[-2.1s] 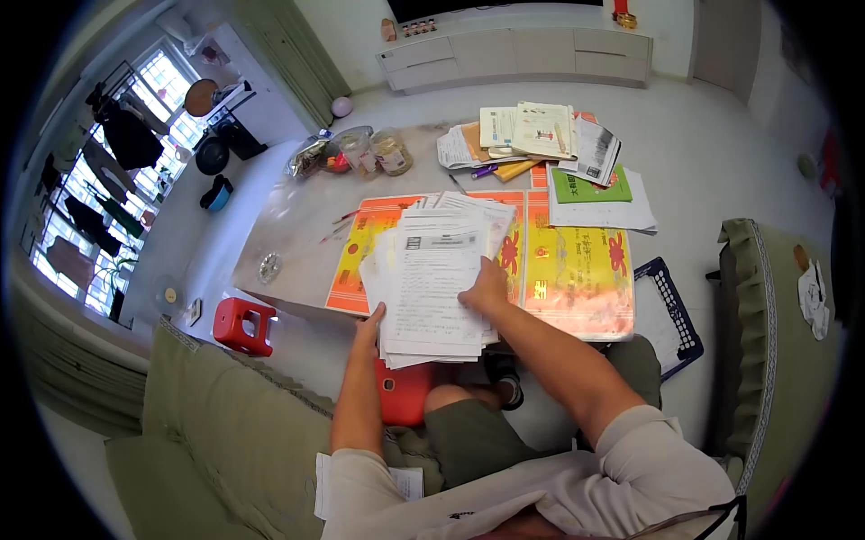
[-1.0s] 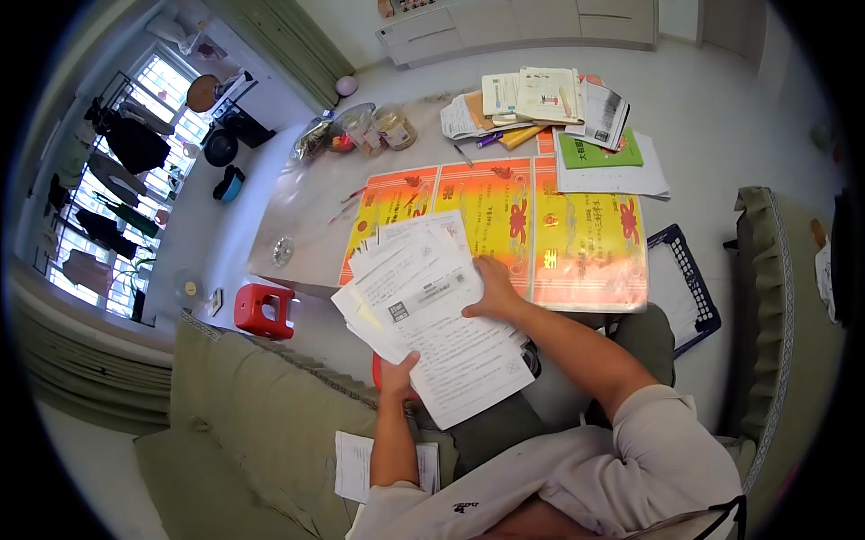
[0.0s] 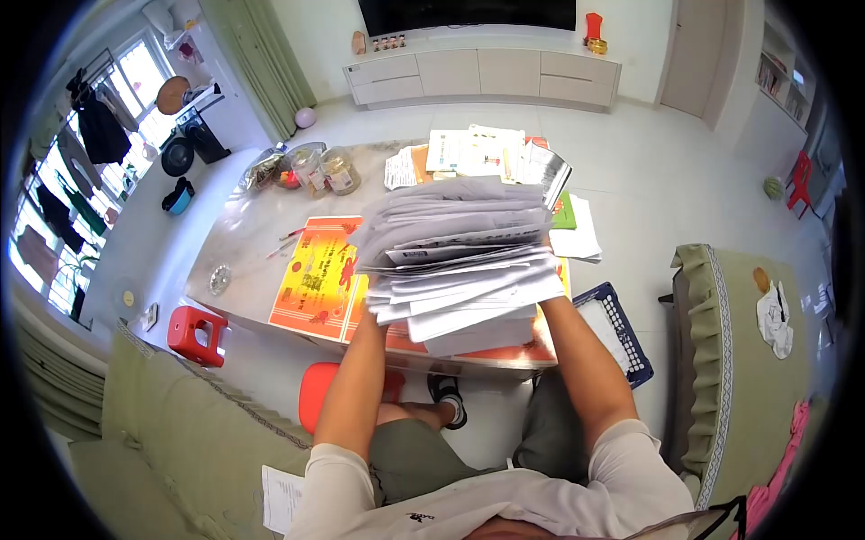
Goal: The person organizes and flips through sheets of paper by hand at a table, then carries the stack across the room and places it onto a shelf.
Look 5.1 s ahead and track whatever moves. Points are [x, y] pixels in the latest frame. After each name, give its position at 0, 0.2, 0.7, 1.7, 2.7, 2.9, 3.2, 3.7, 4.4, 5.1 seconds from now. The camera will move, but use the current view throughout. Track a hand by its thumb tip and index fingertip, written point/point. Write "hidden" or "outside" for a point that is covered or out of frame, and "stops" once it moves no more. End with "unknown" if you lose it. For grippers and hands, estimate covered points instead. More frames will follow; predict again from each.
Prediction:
thick stack of white papers: [462, 263] [466, 247] [449, 256] [471, 281] [470, 261] [475, 277] [472, 275] [481, 302] [480, 282] [461, 346]
left hand: [414, 271]/[401, 241] [429, 266]/[413, 240] [415, 301]/[402, 275] [414, 307]/[404, 278] [421, 304]/[400, 266] [424, 311]/[412, 282] [424, 316]/[402, 278] [403, 282]/[360, 254] [408, 316]/[407, 278] [413, 306]/[405, 279]
right hand: [526, 241]/[516, 221] [494, 258]/[514, 223] [458, 253]/[465, 219] [534, 298]/[544, 236] [527, 289]/[538, 258] [524, 299]/[534, 272] [524, 304]/[537, 272] [532, 319]/[541, 294] [527, 322]/[539, 294] [536, 352]/[549, 332]

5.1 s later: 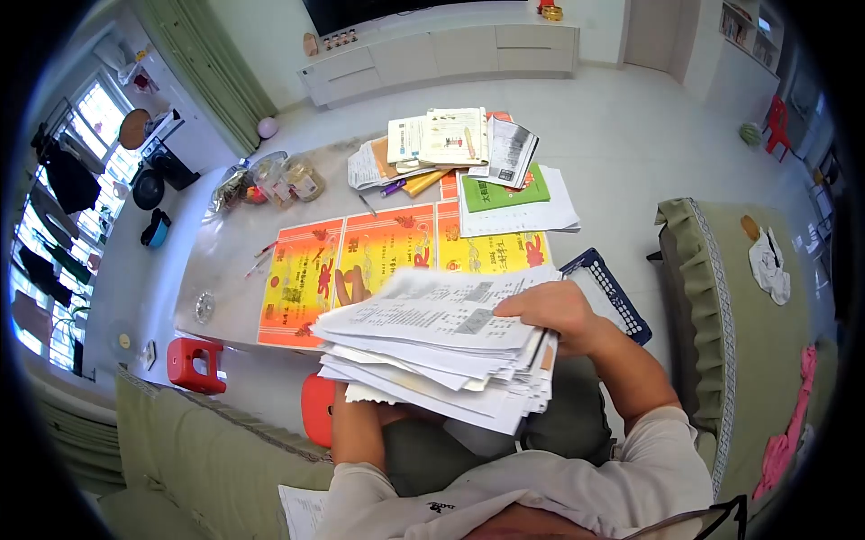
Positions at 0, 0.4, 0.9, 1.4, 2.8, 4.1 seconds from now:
thick stack of white papers: [439, 344] [463, 302] stops
thin stack of white worksheets: [303, 512] [303, 512] [303, 512] [303, 512] [328, 532] [525, 430]
left hand: [386, 309]/[375, 281] [404, 318]/[385, 289] [402, 296]/[393, 286] [406, 394]/[363, 363] outside/[342, 535] [494, 454]/[486, 426]
right hand: [518, 341]/[528, 319] [531, 297]/[532, 274] [510, 284]/[513, 265] [502, 283]/[509, 276] [374, 515]/[366, 502] [562, 425]/[570, 407]

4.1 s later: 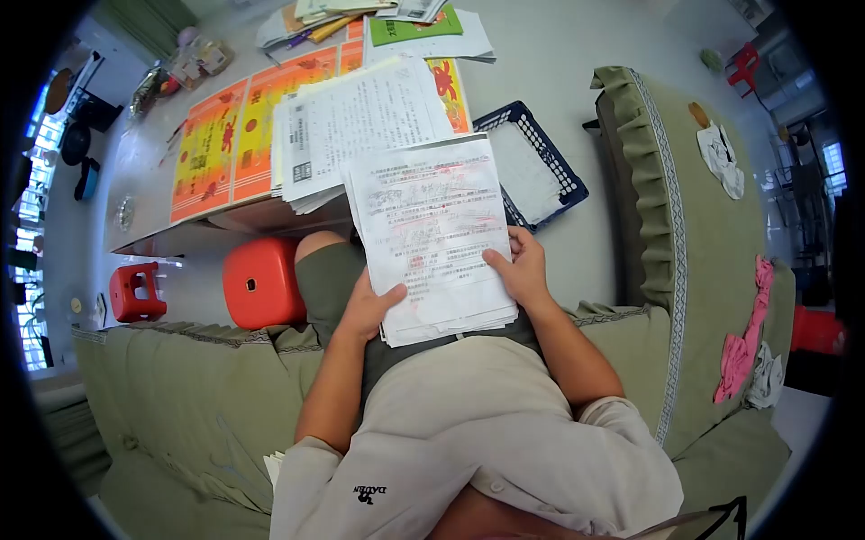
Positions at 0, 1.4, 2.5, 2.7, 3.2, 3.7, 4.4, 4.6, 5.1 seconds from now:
thin stack of white worksheets: [432, 239] [427, 235] [427, 233] [427, 234] [422, 236] [393, 242] [427, 235] [427, 235] [393, 242]
bunch of white marked test sheets: hidden [606, 174] [598, 175] [571, 188] [527, 205] [467, 243] [593, 157] [576, 169] [479, 236]
left hand: [406, 289]/[396, 256] [375, 280]/[386, 258] [378, 277]/[388, 259] [377, 274]/[388, 259] [390, 278]/[388, 258] [398, 280]/[390, 259] [379, 272]/[388, 260] [383, 274]/[390, 260] [404, 283]/[392, 266]
right hand: [486, 252]/[494, 232] [593, 224]/[592, 226] [587, 221]/[582, 225] [571, 226]/[565, 226] [552, 236]/[548, 235] [512, 253]/[521, 244] [601, 214]/[601, 200] [583, 221]/[581, 208] [517, 259]/[518, 246]

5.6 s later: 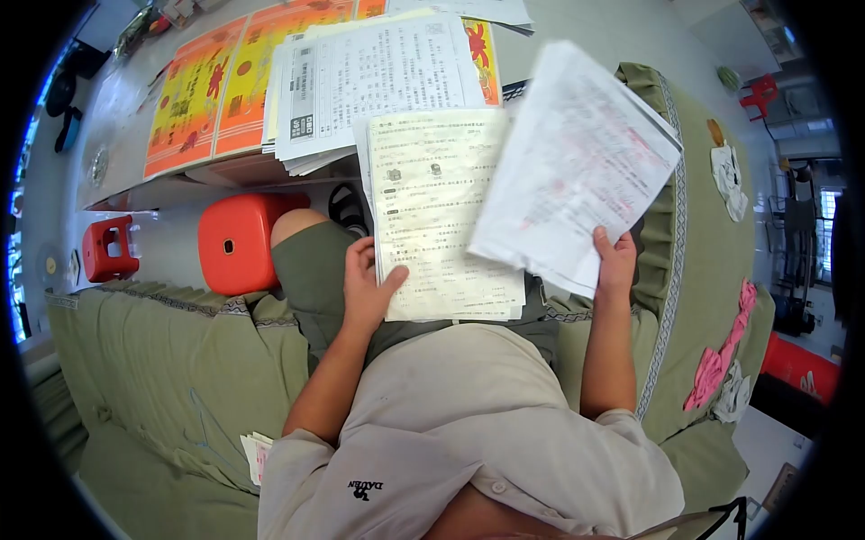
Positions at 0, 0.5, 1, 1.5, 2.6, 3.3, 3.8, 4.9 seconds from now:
thin stack of white worksheets: [446, 219] [452, 218] [594, 204] stops
bunch of white marked test sheets: [578, 169] [625, 185] [594, 189] [598, 189] [590, 182] hidden hidden hidden
cream-colored test paper: [441, 216] [446, 216] [434, 212] [392, 213] [388, 204] [518, 230] [520, 230] [523, 243]
left hand: [400, 265]/[375, 241] [395, 267]/[375, 249] [377, 266]/[372, 264] [334, 273]/[332, 268] [344, 283]/[334, 284] [508, 305]/[498, 279] [512, 303]/[485, 268] [458, 385]/[456, 316]
right hand: [595, 228]/[600, 212] [610, 249]/[608, 212] [576, 246]/[574, 208] [575, 244]/[572, 207] [622, 231]/[648, 189] [532, 273]/[526, 264] [526, 302]/[518, 289] [539, 258]/[533, 263]

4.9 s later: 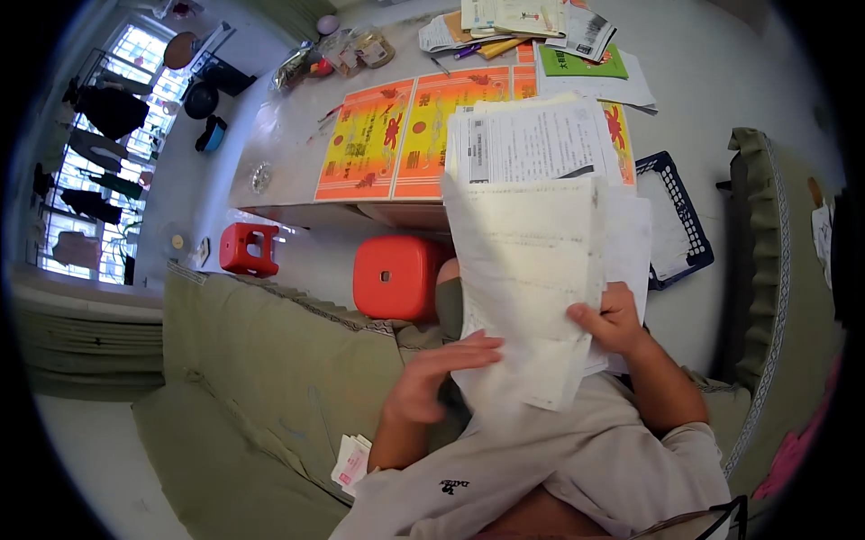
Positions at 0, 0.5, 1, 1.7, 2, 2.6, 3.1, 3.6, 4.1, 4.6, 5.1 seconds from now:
thin stack of white worksheets: [624, 250] [624, 250] [624, 250] [624, 250] [473, 262] [408, 259] [408, 259] [408, 259] [408, 259] [459, 250] [495, 261]
bunch of white marked test sheets: hidden hidden [616, 228] [714, 292] [579, 297] [570, 265] [570, 256] [545, 259] [548, 268] [564, 272] [637, 250]
cream-colored test paper: [527, 286] [461, 336] [386, 471] [285, 424] [285, 424] [285, 424] [285, 424] [285, 424] [285, 424] hidden hidden
white printed sheet: hidden hidden hidden hidden hidden [423, 259] [423, 259] [423, 259] [423, 259] [463, 254] [491, 261]
left hand: [443, 395]/[468, 342] [462, 329]/[449, 324] [368, 501]/[363, 500] [421, 316]/[402, 290] [465, 299]/[452, 291] [488, 369]/[491, 357] [497, 367]/[503, 351] [541, 367]/[541, 361] [552, 363]/[563, 325] [467, 296]/[456, 282] [446, 289]/[447, 286]
right hand: [575, 309]/[572, 314] [620, 300]/[618, 299] [692, 258]/[710, 253] [687, 295]/[688, 276] [599, 324]/[613, 290] [617, 308]/[628, 283] [610, 308]/[623, 281] [583, 325]/[584, 288] [592, 296]/[592, 281] [607, 292]/[608, 274] [680, 282]/[688, 253]

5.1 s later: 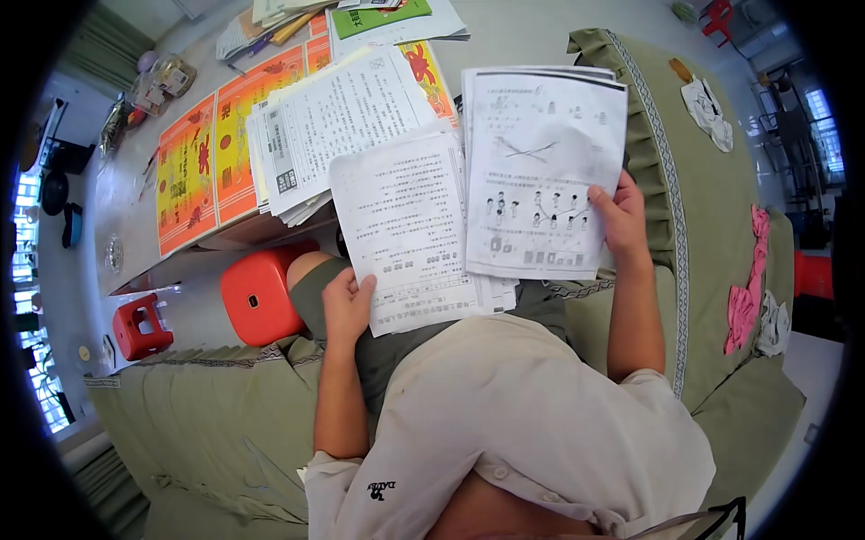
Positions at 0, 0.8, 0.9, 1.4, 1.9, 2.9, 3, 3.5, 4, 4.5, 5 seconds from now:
thin stack of white worksheets: [416, 229] [413, 237] [413, 237] [413, 237] [413, 237] [397, 215] [404, 227] [456, 246] stops
bunch of white marked test sheets: [543, 175] [551, 145] [548, 144] [541, 154] [544, 161] [560, 161] [559, 155] [552, 158] [552, 163] [523, 187] [537, 176]
white printed sheet: [408, 232] [321, 296] [337, 293] [308, 296] [341, 329] [333, 110] stops
white sheet with red corner mark: hidden [400, 240] [400, 240] [400, 240] [400, 240] [412, 224] [415, 230] [394, 238] [392, 239] [376, 238] [211, 278]
left hand: [370, 278]/[368, 275] [261, 264]/[264, 264] [263, 268]/[268, 267] [246, 301]/[262, 300] [296, 257]/[300, 261] [360, 240]/[328, 224] [380, 265]/[351, 248] [345, 281]/[343, 279] [348, 267]/[352, 249] [332, 279]/[325, 282] [214, 308]/[248, 307]
right hand: [592, 189]/[590, 164] [608, 185]/[612, 157] [606, 185]/[608, 157] [601, 185]/[598, 155] [600, 186]/[600, 155] [607, 191]/[614, 165] [608, 186]/[613, 158] [603, 190]/[606, 161] [604, 187]/[603, 159] [574, 196]/[573, 176] [589, 189]/[590, 163]

